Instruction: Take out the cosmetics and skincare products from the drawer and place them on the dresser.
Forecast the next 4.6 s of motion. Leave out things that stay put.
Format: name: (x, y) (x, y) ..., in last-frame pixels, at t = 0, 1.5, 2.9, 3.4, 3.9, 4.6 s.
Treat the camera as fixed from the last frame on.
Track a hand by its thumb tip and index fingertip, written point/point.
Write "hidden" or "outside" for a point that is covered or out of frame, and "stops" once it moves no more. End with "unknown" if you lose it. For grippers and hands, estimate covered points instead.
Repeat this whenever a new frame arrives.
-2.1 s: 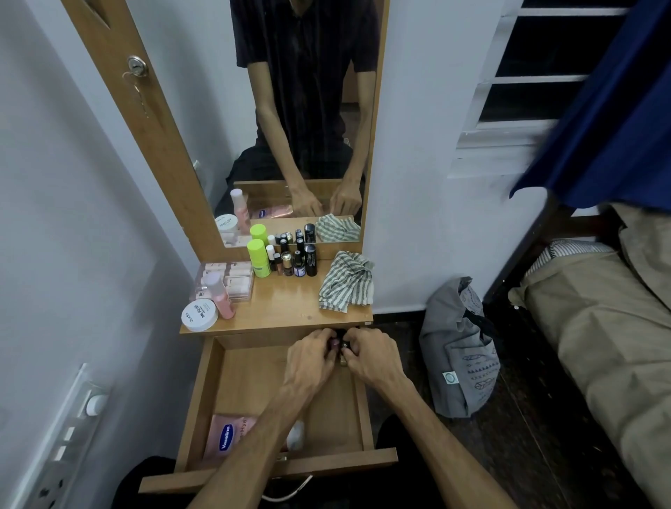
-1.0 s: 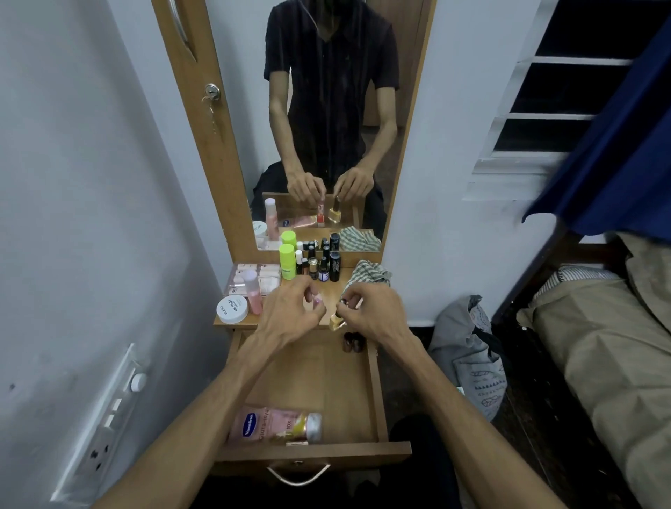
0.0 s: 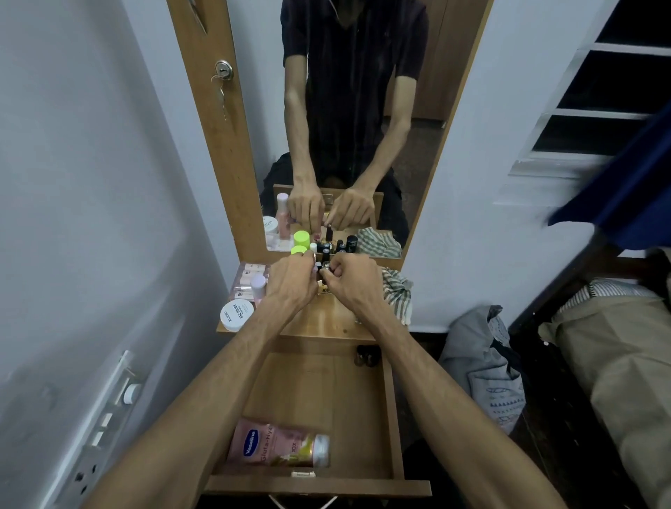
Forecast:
dark nail polish bottle: (361, 356) hidden (361, 358) (359, 360) (334, 357) hidden
dark nail polish bottle: (372, 356) hidden (375, 358) (375, 360) (363, 359) (334, 294)
left hand: (311, 268)/(307, 266) (356, 351)/(352, 350) (363, 363)/(359, 347) (361, 368)/(358, 354) (341, 364)/(334, 354) (313, 290)/(309, 280)
right hand: (324, 270)/(334, 278) (366, 355)/(368, 354) (372, 358)/(375, 350) (369, 359)/(374, 352) (352, 358)/(363, 357) (326, 293)/(334, 293)

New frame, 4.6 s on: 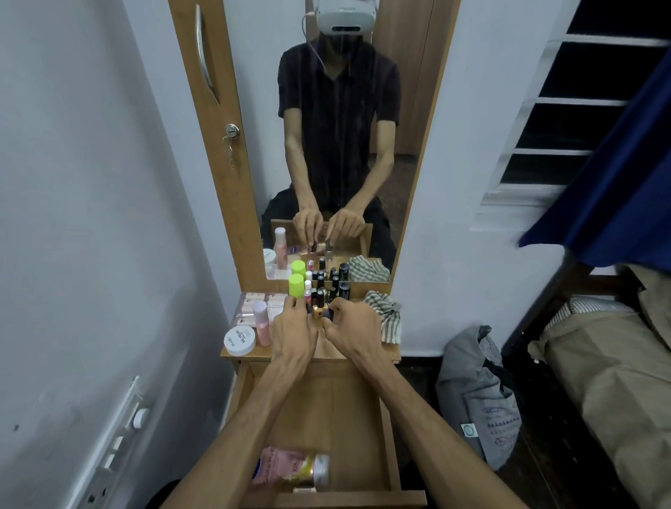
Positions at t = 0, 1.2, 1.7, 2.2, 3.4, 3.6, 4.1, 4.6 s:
dark nail polish bottle: (328, 315) (312, 306) (310, 309) stops
pink Vaseline lotion tube: (289, 468) (289, 468) (289, 468) (289, 468) (300, 436) (304, 418) (326, 361) (319, 341)
left hand: (310, 312)/(305, 304) (299, 304)/(295, 299) (303, 316)/(300, 299) (307, 382)/(311, 380) (272, 440)/(280, 415) (276, 417)/(278, 386) (301, 382)/(290, 351) (309, 371)/(290, 343)
right hand: (322, 314)/(328, 315) (308, 304)/(312, 301) (314, 317)/(316, 310) (321, 386)/(319, 385) (324, 450)/(322, 425) (327, 431)/(327, 409) (358, 374)/(357, 352) (344, 351)/(343, 328)

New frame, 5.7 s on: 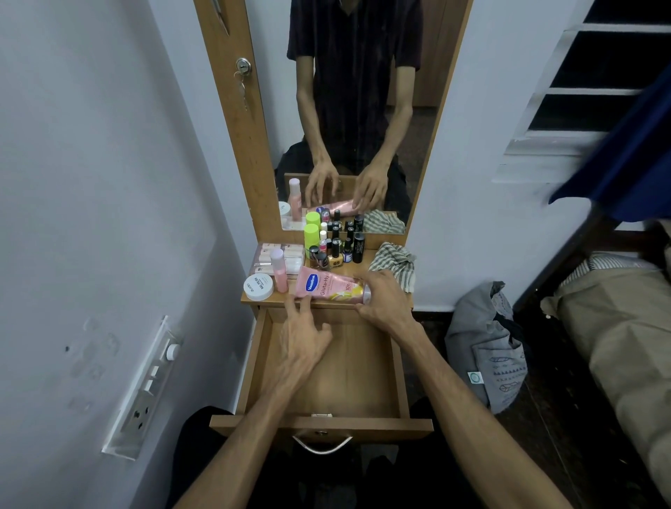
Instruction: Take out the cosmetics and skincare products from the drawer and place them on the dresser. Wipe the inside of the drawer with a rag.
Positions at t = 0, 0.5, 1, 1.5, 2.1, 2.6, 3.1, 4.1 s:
green and white checked rag: (394, 262) (394, 262) (387, 267) (394, 263) (412, 257) (402, 253) (374, 320) (363, 334)
left hand: (326, 326)/(310, 298) (327, 328)/(311, 299) (330, 323)/(325, 309) (385, 277)/(381, 269) (398, 270)/(392, 258) (404, 251)/(386, 237) (362, 309)/(365, 301) (294, 339)/(295, 329)
right hand: (354, 303)/(356, 274) (352, 300)/(350, 273) (390, 271)/(398, 259) (396, 258)/(413, 259) (422, 246)/(424, 252) (418, 231)/(409, 229) (369, 310)/(369, 309) (364, 344)/(377, 327)

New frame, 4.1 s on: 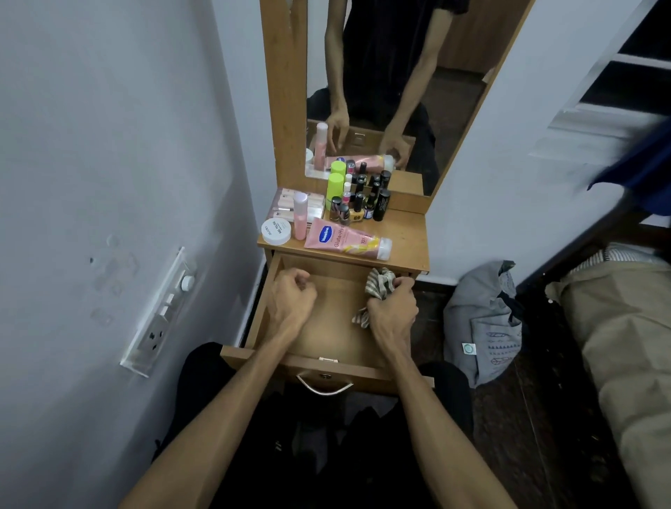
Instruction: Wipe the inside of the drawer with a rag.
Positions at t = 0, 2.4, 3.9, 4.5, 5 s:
green and white checked rag: (377, 290) (280, 334) (347, 297) (362, 309) (365, 347)
left hand: (309, 286)/(310, 277) (274, 328)/(275, 320) (343, 313)/(341, 298) (353, 319)/(357, 310) (352, 330)/(352, 330)
right hand: (376, 300)/(392, 285) (280, 337)/(273, 335) (347, 304)/(345, 282) (366, 305)/(373, 302) (365, 337)/(373, 340)

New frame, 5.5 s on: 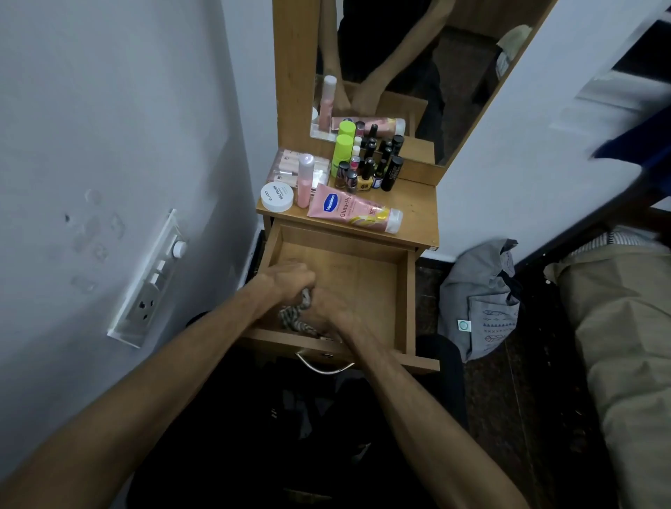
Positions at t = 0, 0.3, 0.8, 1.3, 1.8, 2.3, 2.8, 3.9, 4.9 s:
green and white checked rag: (299, 315) (292, 318) (328, 268) (300, 315) (293, 254) (268, 235) (264, 249) (300, 241) (403, 256)
left hand: (299, 295)/(297, 290) (291, 305)/(283, 304) (316, 277)/(326, 259) (295, 312)/(287, 314) (273, 248)/(288, 240) (252, 234)/(259, 224) (243, 255)/(261, 245) (286, 241)/(281, 232) (390, 263)/(390, 241)
right hand: (304, 312)/(308, 311) (298, 311)/(296, 317) (331, 272)/(338, 262) (301, 314)/(309, 326) (306, 253)/(300, 254) (279, 250)/(279, 225) (277, 260)/(270, 239) (313, 260)/(315, 241) (419, 265)/(417, 253)

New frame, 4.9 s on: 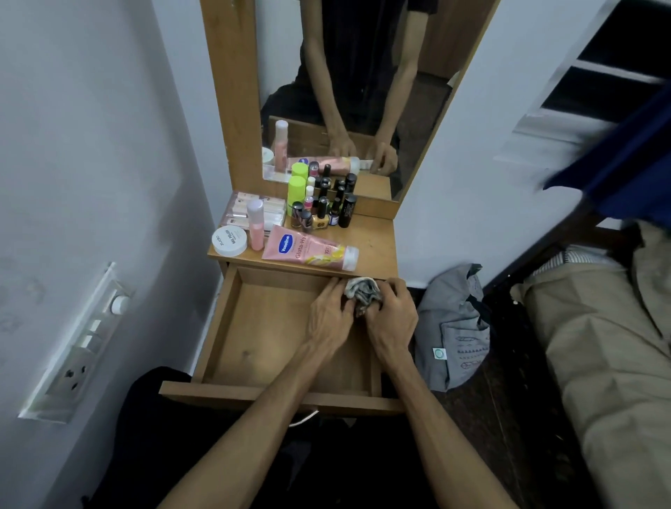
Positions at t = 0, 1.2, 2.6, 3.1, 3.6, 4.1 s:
green and white checked rag: (362, 293) (383, 374) (176, 390) (169, 344) (181, 296) (193, 307)
left hand: (349, 301)/(349, 278) (372, 375)/(367, 376) (160, 384)/(181, 376) (142, 350)/(153, 340) (179, 307)/(183, 298) (195, 322)/(202, 322)
right hand: (378, 302)/(376, 289) (400, 385)/(388, 381) (177, 401)/(183, 397) (187, 342)/(180, 338) (196, 286)/(193, 283) (193, 311)/(198, 303)

